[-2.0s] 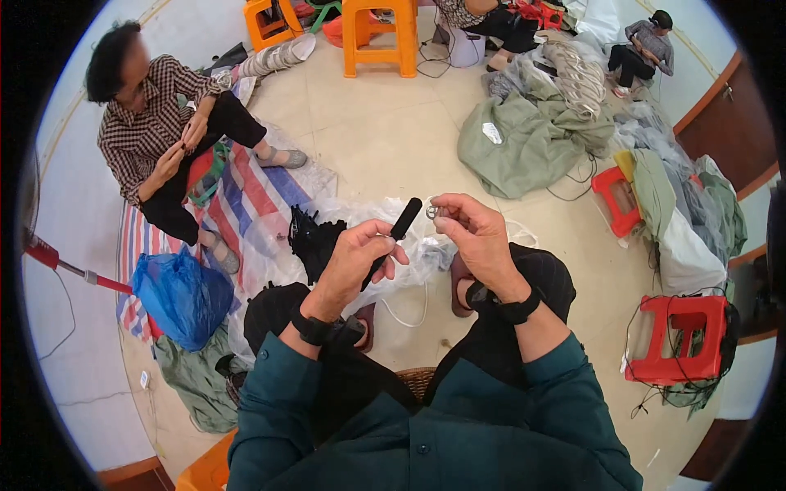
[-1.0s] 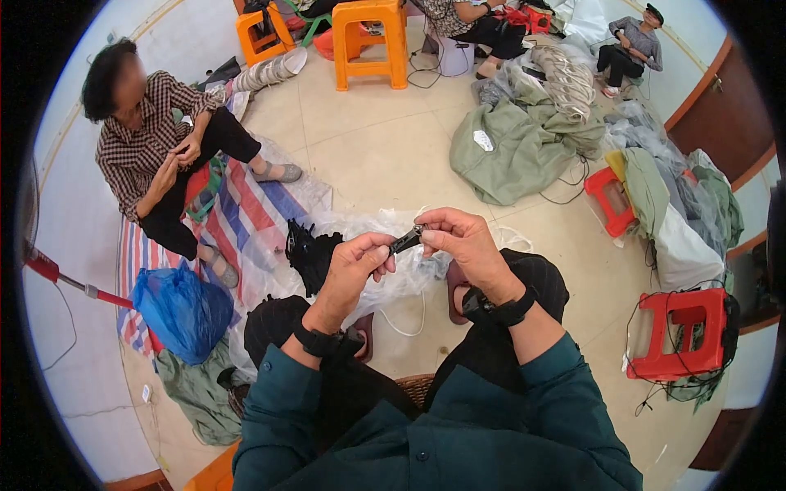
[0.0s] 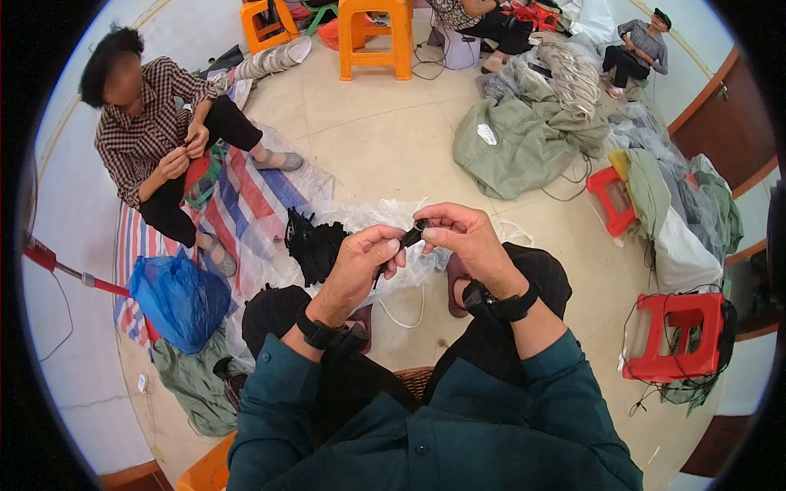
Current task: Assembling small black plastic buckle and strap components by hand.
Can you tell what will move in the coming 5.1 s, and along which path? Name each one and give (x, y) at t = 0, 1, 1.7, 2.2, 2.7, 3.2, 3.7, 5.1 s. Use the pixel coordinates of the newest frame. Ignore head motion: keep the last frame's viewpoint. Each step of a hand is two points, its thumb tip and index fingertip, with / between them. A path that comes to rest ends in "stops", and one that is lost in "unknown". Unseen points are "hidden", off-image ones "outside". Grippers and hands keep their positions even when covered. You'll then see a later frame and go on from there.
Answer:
black strap: (407, 241) (397, 244) (400, 246) (425, 245) (407, 255) (417, 251) (393, 258) (409, 249)
small metal buckle: (419, 227) hidden hidden hidden (403, 260) (412, 252) hidden hidden
left hand: (395, 242)/(405, 237) (387, 247)/(392, 252) (393, 252)/(398, 253) (380, 238)/(389, 240) (396, 248)/(399, 259) (384, 248)/(393, 260) (380, 255)/(379, 266) (400, 250)/(400, 258)
right hand: (427, 232)/(418, 219) (402, 246)/(403, 238) (406, 238)/(397, 235) (422, 235)/(416, 228) (414, 264)/(410, 248) (411, 264)/(409, 243) (395, 271)/(392, 255) (409, 259)/(408, 245)

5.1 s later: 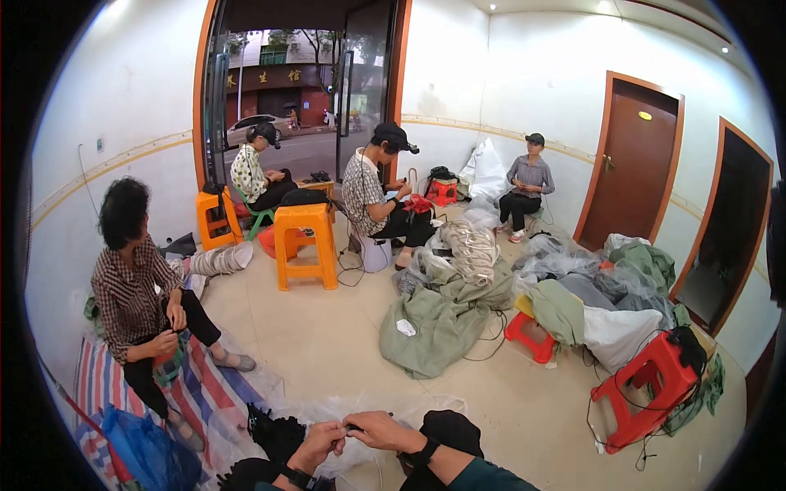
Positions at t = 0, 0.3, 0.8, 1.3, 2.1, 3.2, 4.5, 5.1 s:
black strap: (350, 427) (352, 429) (350, 436) (345, 437) (338, 440) (349, 428) (345, 431) (339, 432)
left hand: (344, 429)/(345, 435) (343, 430)/(346, 437) (343, 436)/(344, 443) (340, 438)/(346, 443) (334, 442)/(338, 445) (327, 427)/(332, 435) (326, 427)/(330, 437) (318, 429)/(324, 436)

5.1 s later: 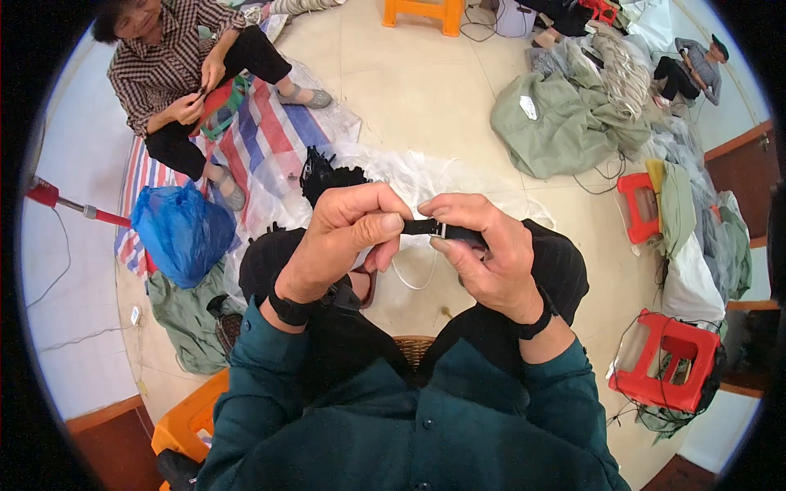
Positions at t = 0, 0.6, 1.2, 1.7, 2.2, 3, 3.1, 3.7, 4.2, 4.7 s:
black strap: (436, 228) (418, 264) (384, 326) (384, 352) (400, 361) (396, 373) (402, 374) (413, 380) (406, 372) (415, 359)
small metal buckle: (442, 230) (426, 263) (391, 326) (370, 350) (390, 361) (382, 373) (388, 375) (401, 380) (394, 371) (401, 359)
left hand: (401, 215)/(406, 229) (351, 272)/(372, 277) (312, 328)/(344, 322) (349, 348)/(352, 342) (346, 373)/(368, 369) (361, 384)/(363, 378) (369, 392)/(365, 385) (380, 394)/(380, 392) (381, 374)/(383, 373) (383, 357)/(380, 365)
right hand: (435, 241)/(440, 214) (416, 286)/(422, 249) (398, 324)/(383, 315) (390, 339)/(347, 344) (400, 368)/(379, 344) (397, 365)/(371, 364) (401, 368)/(376, 363) (410, 383)/(396, 369) (408, 368)/(389, 368) (415, 364)/(382, 357)

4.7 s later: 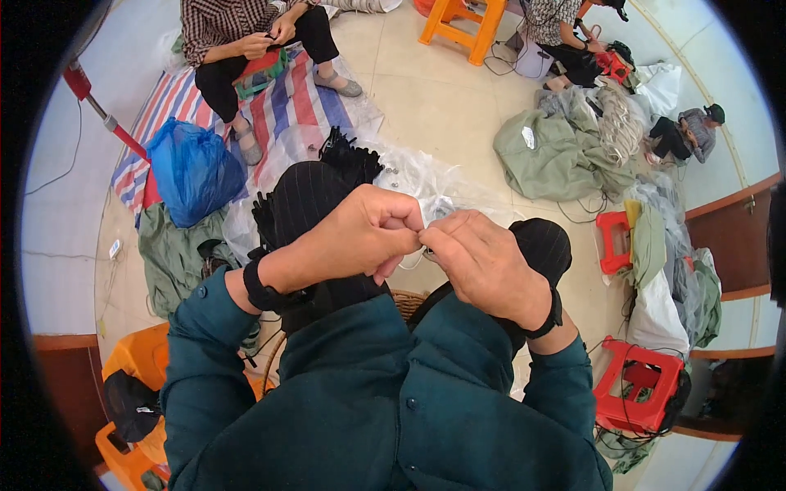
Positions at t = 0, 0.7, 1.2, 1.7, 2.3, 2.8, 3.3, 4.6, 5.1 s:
black strap: (445, 246) (448, 246) hidden hidden (465, 254) (458, 254) (464, 262) (429, 250) (421, 270)
small metal buckle: (434, 245) (436, 245) hidden hidden (457, 254) (451, 253) (459, 261) (427, 251) (418, 271)
left hand: (419, 242)/(415, 250) (419, 240)/(416, 240) (413, 248)/(409, 257) (411, 253)/(411, 260) (440, 250)/(433, 265) (438, 249)/(428, 263) (441, 257)/(433, 273) (384, 242)/(381, 253) (392, 278)/(392, 282)
right hand: (440, 256)/(426, 231) (441, 261)/(439, 234) (432, 265)/(436, 254) (430, 274)/(430, 247) (456, 271)/(458, 243) (452, 262)/(456, 241) (455, 271)/(466, 249) (421, 263)/(435, 230) (416, 281)/(424, 256)

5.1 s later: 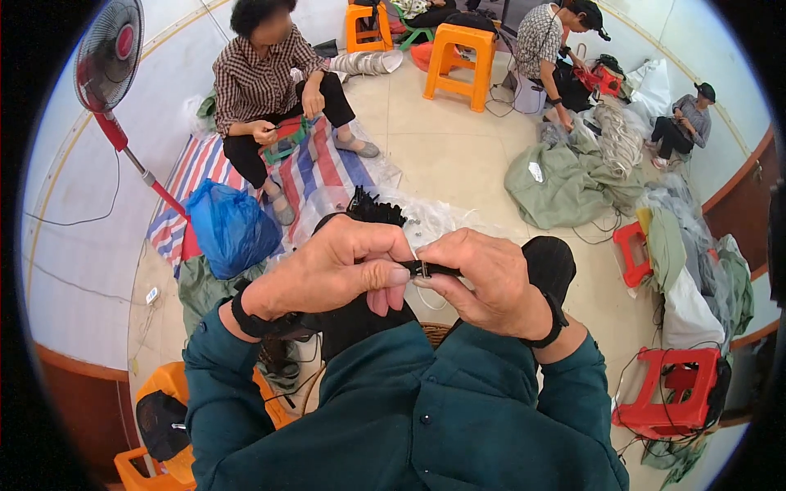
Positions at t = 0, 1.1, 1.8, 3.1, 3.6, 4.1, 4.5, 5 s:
black strap: (426, 268) (434, 280) (434, 284) (436, 296) (436, 299) (441, 287) (447, 290) (453, 284)
small metal buckle: (424, 269) (418, 281) (422, 285) (427, 299) (424, 300) (425, 297) (430, 301) (439, 294)
left hand: (405, 273)/(407, 279) (402, 279)/(403, 282) (413, 296)/(406, 294) (417, 303)/(408, 312) (410, 302)/(408, 308) (415, 297)/(413, 301) (422, 306)/(420, 320) (429, 295)/(430, 311)
right hand: (425, 280)/(425, 254) (432, 302)/(423, 271) (431, 300)/(426, 273) (436, 312)/(424, 284) (435, 313)/(425, 285) (436, 300)/(429, 286) (441, 302)/(440, 289) (446, 297)/(446, 282)

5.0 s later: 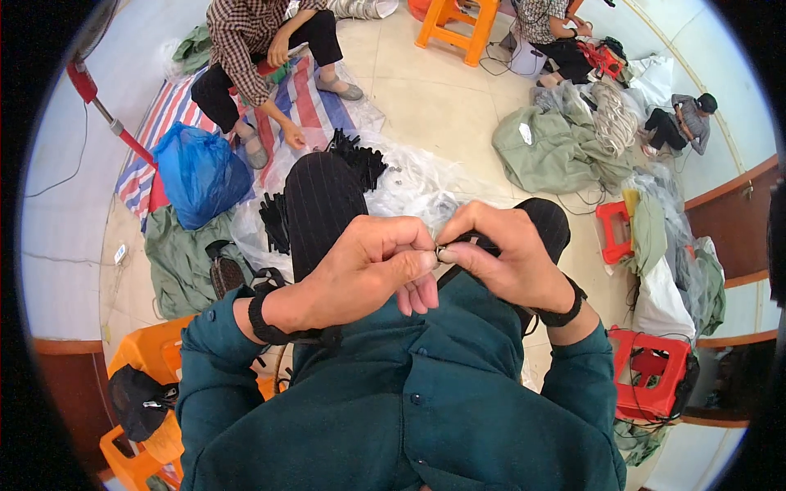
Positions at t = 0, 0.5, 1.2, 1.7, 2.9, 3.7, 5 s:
black strap: (458, 242) (456, 221) (450, 218) (453, 215) (441, 185) (442, 117) (445, 117)
small metal buckle: (440, 253) (453, 225) (454, 209) (450, 219) (430, 195) (439, 124) (445, 122)
left hand: (430, 253)/(429, 273) (422, 226)/(431, 241) (438, 228)/(439, 227) (437, 226)/(444, 231) (426, 205)/(434, 202) (434, 132)/(438, 134) unknown
right hand: (447, 256)/(449, 239) (456, 224)/(449, 214) (469, 203)/(455, 192) (473, 217)/(450, 200) (463, 160)/(460, 154) (461, 117)/(455, 115) (457, 122)/(452, 128)

